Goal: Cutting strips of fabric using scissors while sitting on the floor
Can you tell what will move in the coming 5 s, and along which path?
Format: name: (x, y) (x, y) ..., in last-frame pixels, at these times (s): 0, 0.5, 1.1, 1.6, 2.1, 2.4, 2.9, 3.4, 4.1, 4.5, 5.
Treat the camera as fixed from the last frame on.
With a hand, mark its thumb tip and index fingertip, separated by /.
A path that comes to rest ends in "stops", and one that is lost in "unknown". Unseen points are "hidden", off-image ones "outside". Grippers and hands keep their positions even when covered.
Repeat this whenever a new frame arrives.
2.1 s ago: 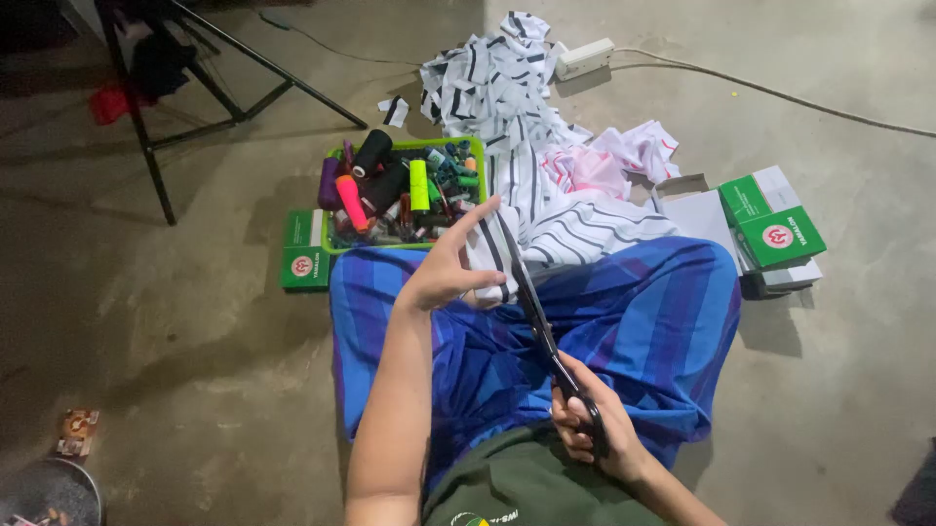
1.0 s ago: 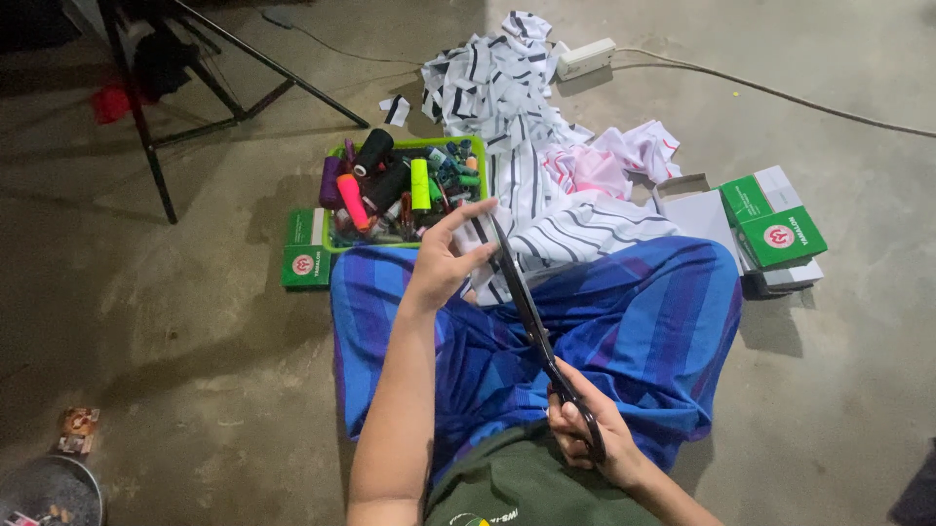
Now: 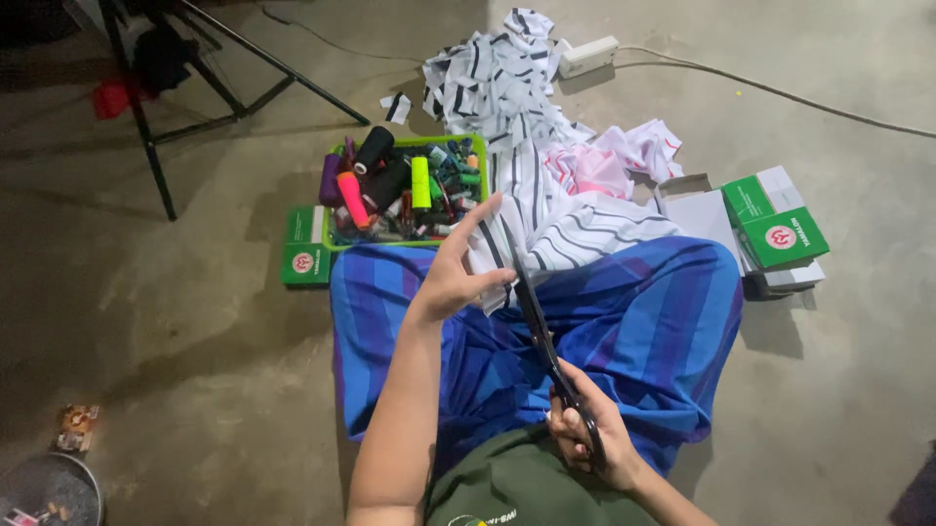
left hand: (515, 270)/(500, 199) (515, 275)/(499, 198) (490, 240)/(500, 206) (498, 264)/(486, 185) (505, 282)/(486, 183) (509, 285)/(493, 193) (509, 289)/(495, 201) (474, 236)/(479, 214) (504, 281)/(491, 205) (518, 289)/(495, 199) (515, 292)/(491, 202)
right hand: (570, 416)/(551, 360) (567, 416)/(552, 363) (558, 419)/(550, 365) (562, 425)/(547, 366) (565, 419)/(546, 365) (568, 420)/(549, 362) (557, 421)/(550, 365) (552, 424)/(542, 366) (565, 427)/(544, 366) stops

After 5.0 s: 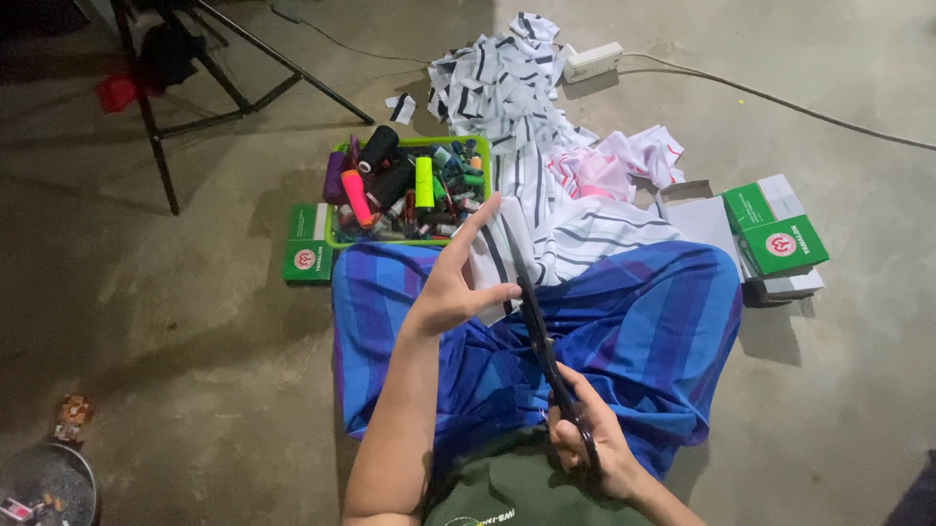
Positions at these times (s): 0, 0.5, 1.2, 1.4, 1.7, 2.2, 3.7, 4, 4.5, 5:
left hand: (519, 290)/(496, 201) (499, 252)/(504, 209) (521, 289)/(503, 203) (521, 288)/(502, 202) (519, 290)/(500, 202) (497, 253)/(500, 203) (502, 270)/(497, 200) (516, 286)/(498, 199) (517, 288)/(496, 194) (505, 276)/(497, 199)

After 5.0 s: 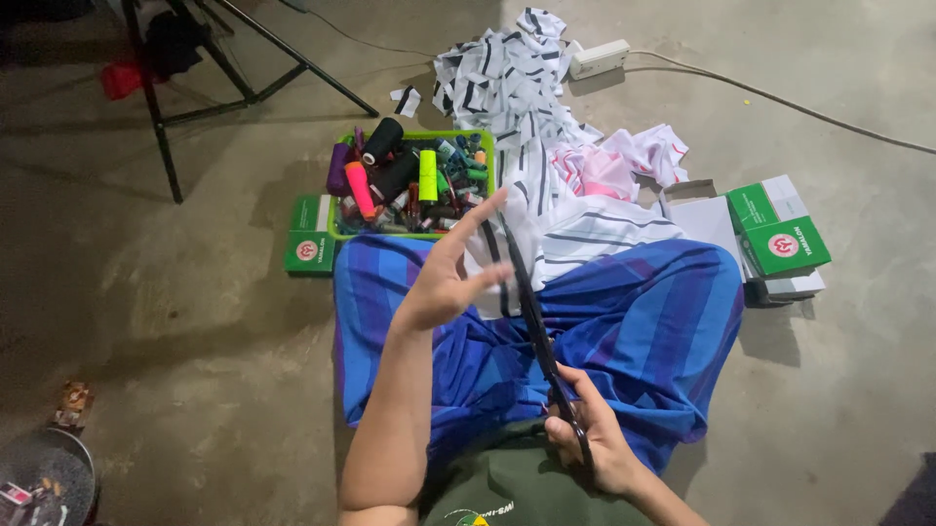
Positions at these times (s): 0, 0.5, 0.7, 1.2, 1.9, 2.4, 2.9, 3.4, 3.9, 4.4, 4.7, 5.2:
left hand: (511, 269)/(504, 192) (505, 267)/(501, 191) (512, 282)/(500, 189) (519, 292)/(496, 191) (525, 300)/(500, 192) (526, 302)/(499, 194) (521, 304)/(497, 195) (501, 254)/(499, 197) (497, 250)/(498, 249) (506, 261)/(515, 246) (511, 263)/(520, 249) (514, 268)/(536, 254)
right hand: (547, 422)/(547, 369) (564, 433)/(545, 371) (570, 436)/(542, 366) (575, 432)/(551, 363) (581, 436)/(553, 362) (573, 437)/(555, 362) (562, 433)/(553, 362) (568, 438)/(546, 365) (567, 430)/(548, 359) (558, 417)/(548, 354) (571, 423)/(552, 357) (557, 415)/(555, 351)

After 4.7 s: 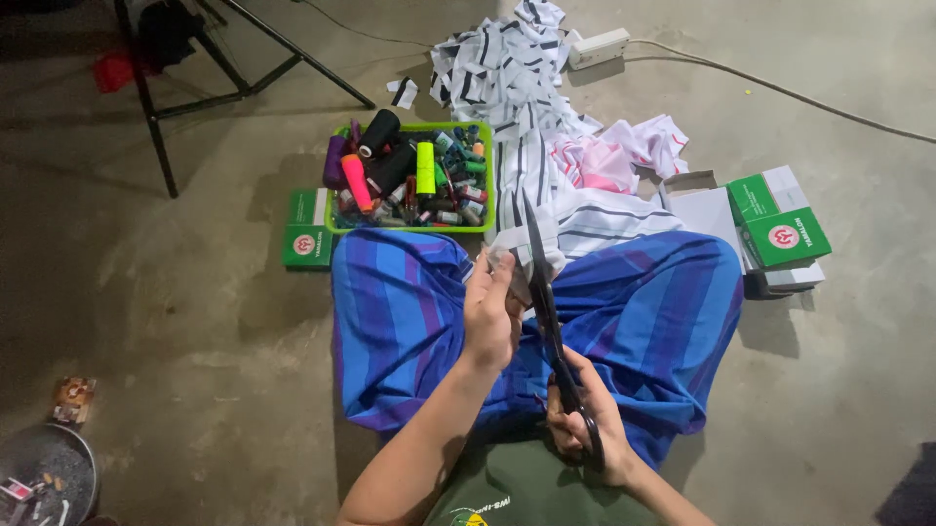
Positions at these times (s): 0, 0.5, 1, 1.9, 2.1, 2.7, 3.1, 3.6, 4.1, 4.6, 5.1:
large black tailor scissors: (551, 335) (548, 330) (593, 323) (581, 316) stops
narrow white fabric strip with a black stripe: (500, 266) (503, 271) (523, 377) (566, 347) (603, 328) (614, 333) (566, 332) (510, 279) (596, 297) (513, 337) (533, 314)
left hand: (510, 257)/(519, 242) (512, 261)/(535, 247) (521, 376)/(523, 380) (574, 347)/(562, 350) (565, 358)/(576, 325) (571, 384)/(577, 388) (572, 351)/(572, 346) (461, 176)/(494, 170) (543, 355)/(551, 330) (504, 295)/(504, 298) (514, 303)/(520, 298)
right hand: (571, 417)/(552, 351) (557, 409)/(555, 345) (585, 355)/(594, 319) (537, 388)/(531, 344) (569, 353)/(565, 335) (654, 281)/(674, 221) (548, 390)/(542, 308) (524, 357)/(505, 353) (593, 274)/(593, 262) (509, 359)/(510, 361) (529, 343)/(550, 297)

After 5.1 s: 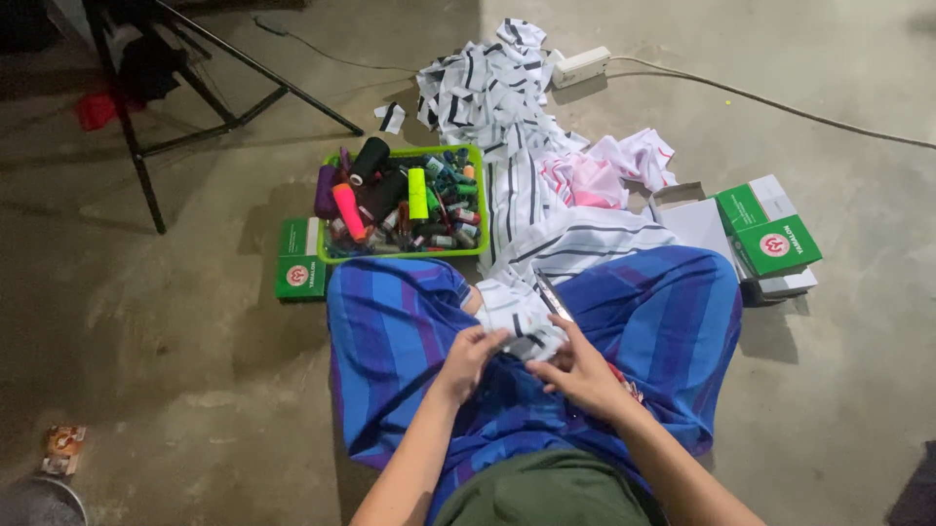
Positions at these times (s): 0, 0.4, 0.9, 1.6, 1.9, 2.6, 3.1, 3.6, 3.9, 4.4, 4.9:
large black tailor scissors: (573, 330) (573, 330) (573, 330) (573, 330) (661, 386) (792, 359) (717, 366) (694, 370) (724, 383) stops
white cloth piece with black stripes: (548, 259) (548, 259) (548, 259) (548, 259) (620, 280) (611, 260) (581, 248) (587, 250) (586, 256) (618, 269) (649, 351)
narrow white fabric strip with a black stripe: (532, 338) (533, 350) (555, 208) hidden hidden hidden hidden hidden hidden hidden hidden
left hand: (513, 327)/(518, 321) (526, 349)/(530, 348) (535, 361)/(535, 364) (533, 347)/(536, 349) (526, 342)/(528, 345) (537, 346)/(542, 341) (492, 288)/(491, 306) (531, 318)/(518, 338) (530, 317)/(517, 335) (584, 361)/(582, 361) (428, 193)/(427, 202)
right hand: (530, 368)/(548, 319) (532, 367)/(538, 370) (554, 230)/(567, 245) (576, 368)/(596, 335) (574, 341)/(587, 340) (700, 298)/(703, 279) (660, 300)/(671, 292) (620, 322)/(633, 288) (596, 357)/(581, 308) (558, 334)/(563, 294) (579, 405)/(577, 409)

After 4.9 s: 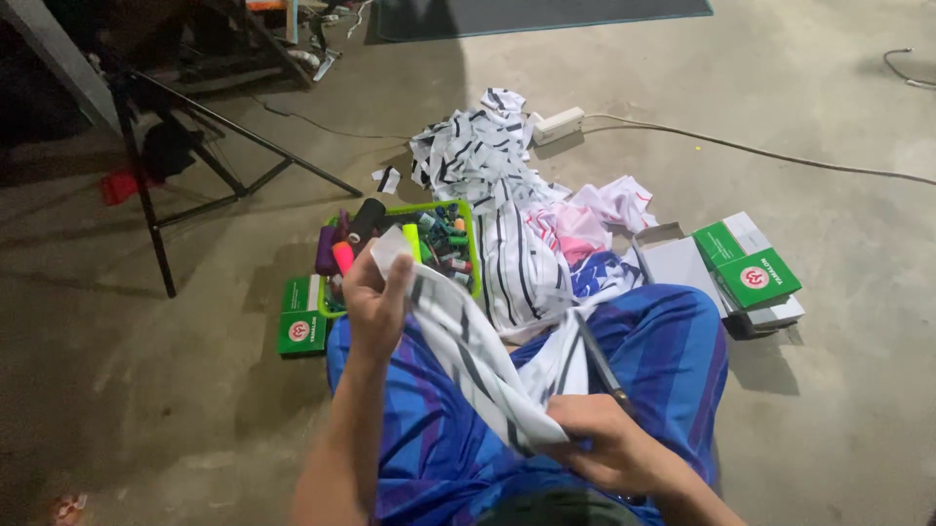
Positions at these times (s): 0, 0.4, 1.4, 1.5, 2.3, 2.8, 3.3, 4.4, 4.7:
large black tailor scissors: (622, 397) (622, 397) (599, 390) (624, 381) (638, 390) stops
white cloth piece with black stripes: (505, 377) (529, 386) (474, 339) (467, 345) (478, 322) (522, 383) (538, 375) (534, 398) (520, 381)
left hand: (405, 257)/(406, 264) (487, 346)/(499, 328) (454, 378)/(462, 371) (454, 375)/(462, 369) (467, 364)/(471, 369) (463, 388)/(464, 404) (492, 396)/(508, 379) (530, 476)/(544, 454) (492, 412)/(500, 390)
right hand: (542, 441)/(543, 446) (543, 386)/(557, 365) (568, 398)/(563, 363) (594, 374)/(600, 344) (521, 395)/(528, 346) (561, 461)/(585, 453) (556, 388)/(584, 311) (573, 422)/(586, 313) (557, 464)/(534, 383)

